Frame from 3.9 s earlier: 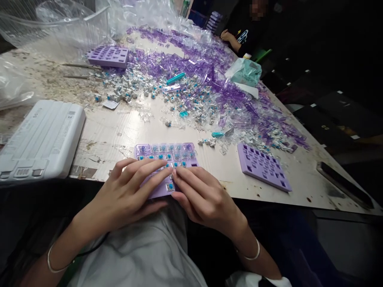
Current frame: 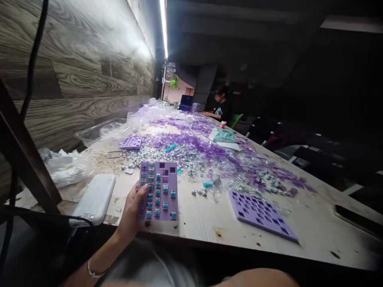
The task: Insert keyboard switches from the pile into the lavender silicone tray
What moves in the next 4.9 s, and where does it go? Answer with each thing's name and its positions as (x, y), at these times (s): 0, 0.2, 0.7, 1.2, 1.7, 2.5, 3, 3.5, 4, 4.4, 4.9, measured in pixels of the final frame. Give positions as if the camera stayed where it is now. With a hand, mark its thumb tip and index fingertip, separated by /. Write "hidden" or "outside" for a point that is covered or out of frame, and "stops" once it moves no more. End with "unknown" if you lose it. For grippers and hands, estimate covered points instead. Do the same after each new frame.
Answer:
lavender silicone tray with blue switches: (159, 191) (157, 187) (160, 186) (158, 189) (159, 190) (166, 200) (174, 202) (171, 200) (167, 199) (170, 199) (175, 198)
left hand: (149, 183)/(153, 180) (145, 182)/(148, 177) (153, 186)/(153, 180) (161, 191)/(151, 184) (160, 183)/(153, 180) (170, 194)/(153, 180) (179, 206)/(159, 179) (175, 207)/(153, 177) (174, 207)/(151, 184) (176, 207)/(156, 177) (181, 208)/(175, 175)
right hand: outside (168, 191)/(165, 192) (165, 187)/(162, 171) (164, 186)/(162, 177) (190, 177)/(189, 179) (187, 190)/(194, 187) (177, 192)/(184, 193) (174, 173)/(172, 176) (177, 173)/(178, 173) (176, 173)/(176, 171) (173, 175)/(175, 174)

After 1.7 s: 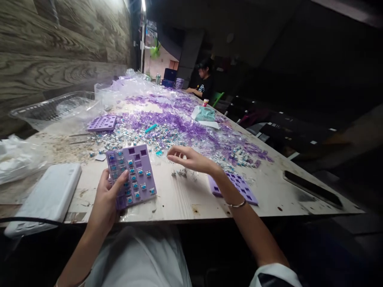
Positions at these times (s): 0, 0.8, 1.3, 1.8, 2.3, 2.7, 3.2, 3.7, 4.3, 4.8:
lavender silicone tray with blue switches: (131, 176) (141, 186) (149, 187) (144, 186) (142, 185) (143, 187) (146, 186) (148, 186) (148, 178) (144, 182)
left hand: (130, 170)/(125, 166) (144, 180)/(125, 165) (154, 191)/(132, 164) (149, 193)/(121, 163) (150, 193)/(121, 171) (151, 192)/(122, 165) (155, 194)/(143, 161) (152, 190)/(146, 166) (155, 181)/(146, 159) (148, 178)/(136, 156)
right hand: (167, 158)/(166, 160) (165, 172)/(171, 168) (155, 175)/(161, 175) (150, 155)/(148, 159) (153, 155)/(155, 155) (153, 154)/(153, 152) (149, 158)/(152, 156) (148, 158)/(145, 157) (149, 160)/(150, 158) (152, 155)/(152, 150)

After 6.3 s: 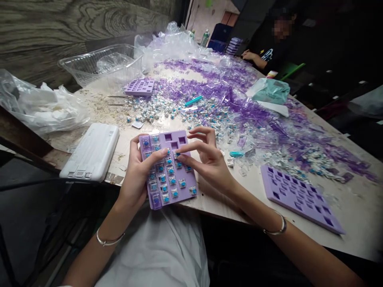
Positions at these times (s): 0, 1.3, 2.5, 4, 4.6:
lavender silicone tray with blue switches: (168, 170) (173, 160) (180, 167) (185, 166) (173, 163)
blue-stem keyboard switch: (177, 155) (185, 155) hidden hidden hidden
left hand: (167, 148)/(151, 138) (182, 154)/(156, 133) (198, 183)/(159, 130) (197, 164)/(172, 143) (194, 165)/(147, 123)
right hand: (177, 158)/(177, 156) (185, 157)/(199, 128) (190, 176)/(200, 166) (190, 167)/(203, 160) (202, 152)/(177, 143)

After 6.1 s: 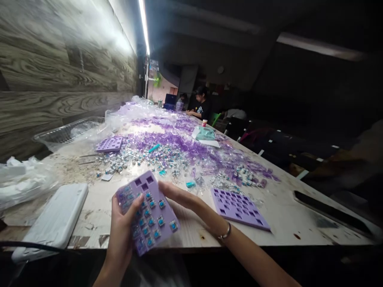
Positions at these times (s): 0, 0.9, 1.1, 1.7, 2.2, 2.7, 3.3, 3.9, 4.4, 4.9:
lavender silicone tray with blue switches: (147, 212) (149, 211) (153, 210) (137, 205) (158, 225) (153, 217) (146, 217) (147, 216) (149, 218) (149, 218)
blue-stem keyboard switch: hidden hidden hidden hidden (163, 181) (158, 188) (149, 193) (149, 192) (152, 193) (153, 195)
left hand: (144, 188)/(133, 184) (147, 193)/(130, 186) (148, 192)/(133, 185) (133, 191)/(130, 185) (159, 204)/(150, 195) (151, 198)/(145, 190) (146, 199)/(138, 192) (146, 198)/(136, 192) (150, 199)/(139, 191) (150, 199)/(139, 192)
right hand: (153, 180)/(154, 194) (149, 197)/(155, 199) (150, 197)/(157, 199) (159, 182)/(155, 178) (164, 183)/(164, 180) (159, 193)/(159, 188) (151, 197)/(152, 193) (152, 193)/(150, 193) (153, 197)/(154, 195) (155, 198)/(156, 196)

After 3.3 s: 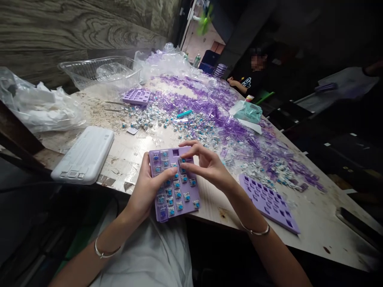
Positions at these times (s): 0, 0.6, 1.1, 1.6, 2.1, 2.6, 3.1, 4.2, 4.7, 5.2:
lavender silicone tray with blue switches: (174, 183) (174, 183) (177, 186) (177, 186) (175, 184) (176, 185) (176, 185) (176, 186) (191, 176) (170, 209)
blue-stem keyboard switch: (180, 161) (181, 159) (185, 162) (187, 164) (184, 162) (184, 164) (184, 164) (187, 171) hidden hidden
left hand: (178, 166)/(166, 156) (178, 164)/(164, 156) (184, 167)/(167, 155) (184, 167)/(168, 156) (179, 168)/(166, 159) (180, 168)/(166, 161) (180, 169)/(166, 163) (180, 177)/(162, 172) (201, 195)/(184, 162) (187, 216)/(156, 190)
right hand: (181, 165)/(183, 161) (184, 161)/(181, 161) (186, 166)/(187, 164) (188, 167)/(189, 166) (186, 164)/(188, 166) (187, 168)/(186, 164) (186, 168)/(185, 166) (184, 173)/(188, 170) (196, 175)/(207, 159) (180, 208)/(189, 195)

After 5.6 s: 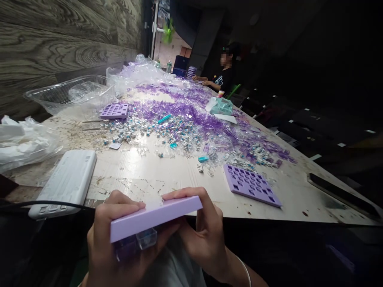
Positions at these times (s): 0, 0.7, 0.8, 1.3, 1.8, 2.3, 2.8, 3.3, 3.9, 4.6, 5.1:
lavender silicone tray with blue switches: (156, 226) (153, 192) (154, 195) (159, 200) (157, 193) (158, 190) (158, 193) (159, 193) (160, 195) (167, 197) (165, 199)
blue-stem keyboard switch: hidden hidden hidden hidden (194, 184) (191, 185) (192, 184) (183, 199) (184, 200) (190, 206) (190, 207)
left hand: (171, 224)/(140, 211) (150, 183)/(140, 167) (152, 184)/(146, 170) (185, 219)/(180, 193) (163, 213)/(179, 198) (170, 220)/(179, 199) (170, 216)/(180, 203) (171, 216)/(181, 203) (171, 214)/(181, 210) (175, 217)/(183, 215) (183, 222)/(184, 216)
right hand: (170, 213)/(173, 202) (176, 175)/(176, 178) (194, 169)/(190, 170) (202, 173)/(196, 169) (195, 186)/(195, 178) (195, 190)/(190, 186) (196, 187)/(194, 184) (188, 202)/(184, 200) (190, 205)/(184, 202) (195, 208)/(183, 206) (197, 215)/(186, 212)

